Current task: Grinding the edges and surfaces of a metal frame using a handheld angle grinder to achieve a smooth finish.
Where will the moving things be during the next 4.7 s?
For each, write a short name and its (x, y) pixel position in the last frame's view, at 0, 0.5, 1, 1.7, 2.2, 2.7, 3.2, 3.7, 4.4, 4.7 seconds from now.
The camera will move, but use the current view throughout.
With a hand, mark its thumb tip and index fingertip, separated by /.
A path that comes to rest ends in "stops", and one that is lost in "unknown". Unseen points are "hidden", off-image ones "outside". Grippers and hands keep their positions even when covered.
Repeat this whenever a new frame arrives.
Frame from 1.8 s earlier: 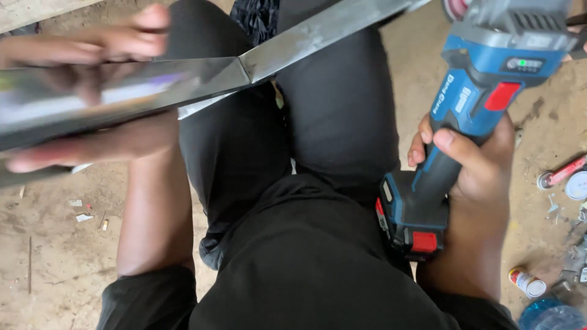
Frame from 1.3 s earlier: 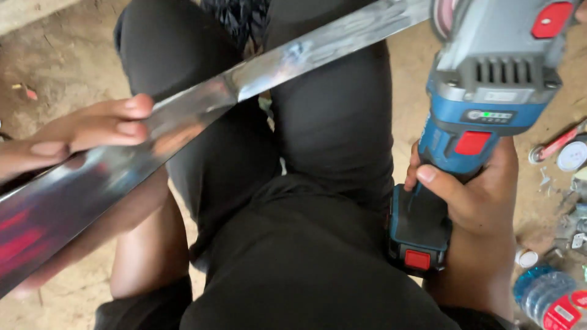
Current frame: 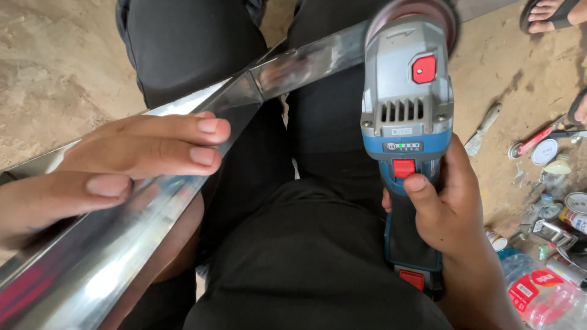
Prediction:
blue cordless angle grinder: (406, 160) (405, 158) (387, 162) (395, 157) (399, 157) (417, 150) (421, 150) (393, 156) (438, 149) (450, 134)
left hand: (136, 176)/(202, 163) (139, 181)/(203, 175) (114, 187)/(192, 175) (95, 182)/(181, 174) (75, 175)/(170, 173) (113, 285)/(123, 186) (94, 198)/(158, 163) (90, 273)/(74, 161) (304, 225)/(298, 208) (405, 245)/(403, 210)
right hand: (409, 175)/(407, 136) (409, 173)/(407, 131) (394, 175)/(392, 132) (401, 169)/(397, 123) (405, 169)/(401, 123) (421, 162)/(416, 127) (423, 162)/(420, 126) (399, 168)/(396, 122) (451, 162)/(439, 123) (456, 153)/(447, 114)

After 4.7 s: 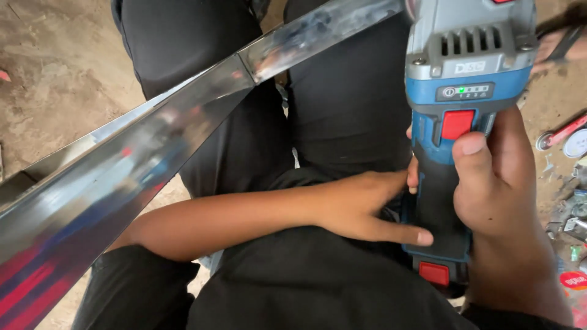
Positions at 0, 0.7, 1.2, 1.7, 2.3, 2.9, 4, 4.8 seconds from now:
blue cordless angle grinder: (456, 119) (421, 131) (436, 115) (429, 116) (412, 135) (513, 117) (454, 90) (443, 93)
left hand: (412, 239)/(411, 204) (410, 239)/(406, 221) (413, 241)/(415, 212) (409, 238)/(408, 219) (406, 242)/(398, 215) (451, 235)/(449, 206) (451, 219)/(446, 189) (461, 225)/(453, 181)
right hand: (463, 138)/(453, 100) (426, 145)/(424, 107) (438, 131)/(436, 90) (433, 133)/(430, 98) (418, 151)/(413, 105) (551, 144)/(529, 73) (462, 106)/(450, 72) (453, 112)/(441, 74)

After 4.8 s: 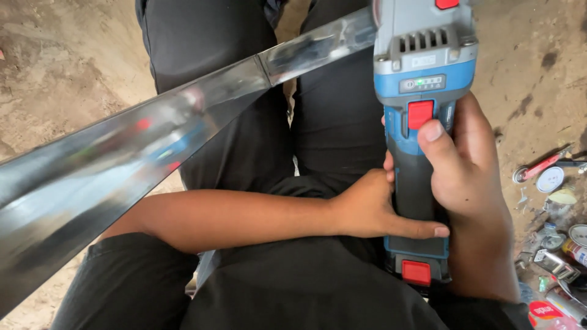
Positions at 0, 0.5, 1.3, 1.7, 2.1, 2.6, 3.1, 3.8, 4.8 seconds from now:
blue cordless angle grinder: (421, 110) (452, 96) (421, 105) (451, 98) (420, 105) (431, 95) (433, 100) (424, 104) (438, 98)
shiny steel frame: (227, 88) (227, 88) (227, 88) (227, 88) (227, 88) (232, 90) (239, 93) stops
left hand: (430, 235)/(427, 194) (439, 233)/(433, 211) (424, 225)/(428, 180) (378, 244)/(383, 205) (226, 278)/(224, 289) (61, 250)/(43, 224) (173, 236)/(70, 222) (159, 212)/(90, 190) (167, 211)/(93, 193)
right hand: (427, 125)/(420, 92) (477, 94)/(444, 77) (408, 127)/(416, 89) (446, 115)/(446, 89) (416, 124)/(413, 93) (420, 113)/(423, 86) (426, 114)/(425, 88) (416, 120)/(415, 94) (432, 113)/(428, 87)

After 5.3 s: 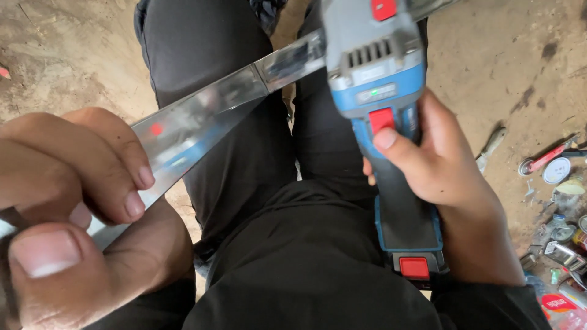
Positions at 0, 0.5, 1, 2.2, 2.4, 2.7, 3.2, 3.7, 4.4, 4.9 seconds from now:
blue cordless angle grinder: (383, 119) (433, 98) (369, 125) (393, 111) (436, 94) (412, 107) (416, 105) (408, 114) (452, 95) (383, 127)
left hand: (156, 198)/(80, 254) (159, 201)/(73, 246) (123, 210)/(67, 229) (116, 209)/(64, 234) (116, 208)/(63, 225) (114, 210)/(72, 251) (110, 209)/(65, 255) (107, 210)/(55, 246) (139, 200)/(58, 246) (44, 230)/(57, 225)
right hand: (380, 138)/(377, 103) (426, 115)/(419, 85) (367, 145)/(362, 101) (388, 129)/(386, 97) (429, 110)/(424, 81) (406, 125)/(404, 90) (411, 123)/(408, 88) (403, 133)/(401, 98) (444, 108)/(442, 80) (381, 145)/(377, 101)

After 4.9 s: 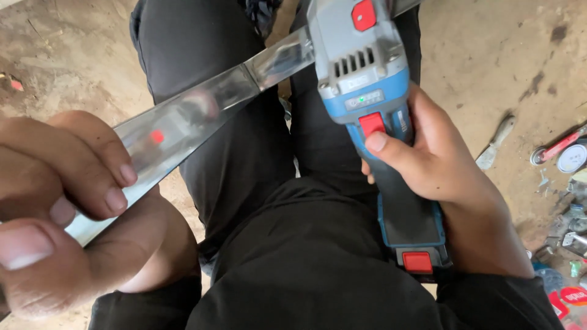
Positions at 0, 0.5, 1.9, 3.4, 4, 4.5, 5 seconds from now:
blue cordless angle grinder: (374, 123) (435, 97) (389, 129) (410, 121) (424, 115) (431, 109) (395, 128)
left hand: (33, 236)/(48, 231) (142, 189)/(80, 204) (46, 232)/(55, 232) (39, 232)/(60, 233) (12, 213)/(39, 206) (35, 198)/(59, 207) (33, 218)/(59, 217)
right hand: (373, 141)/(368, 97) (427, 116)/(423, 85) (387, 146)/(383, 104) (405, 137)/(402, 105) (417, 131)/(414, 97) (422, 126)/(419, 95) (390, 144)/(388, 107)

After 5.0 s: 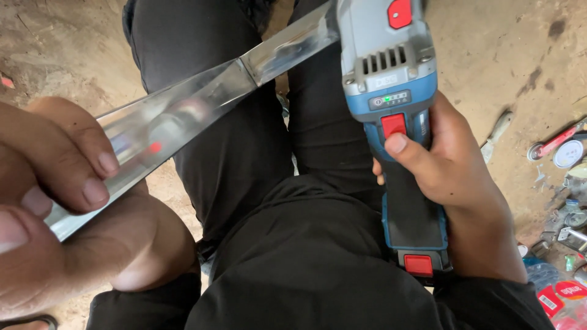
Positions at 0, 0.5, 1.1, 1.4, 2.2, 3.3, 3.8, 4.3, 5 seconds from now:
blue cordless angle grinder: (395, 124) (412, 113) (411, 110) (377, 127) (388, 123) (395, 118) (404, 115) (380, 133) (392, 127)
left hand: (17, 221)/(46, 220) (20, 218)/(44, 231) (23, 218)/(28, 176) (23, 220)/(38, 197) (45, 211)/(34, 197) (55, 198)/(33, 193) (46, 189)/(29, 202) (22, 173)/(20, 200) (8, 190)/(24, 236)
right hand: (390, 140)/(388, 103) (404, 130)/(405, 96) (401, 129)/(401, 94) (376, 144)/(372, 97) (384, 141)/(380, 99) (389, 136)/(388, 101) (397, 132)/(393, 100) (377, 150)/(372, 109) (387, 145)/(382, 108)

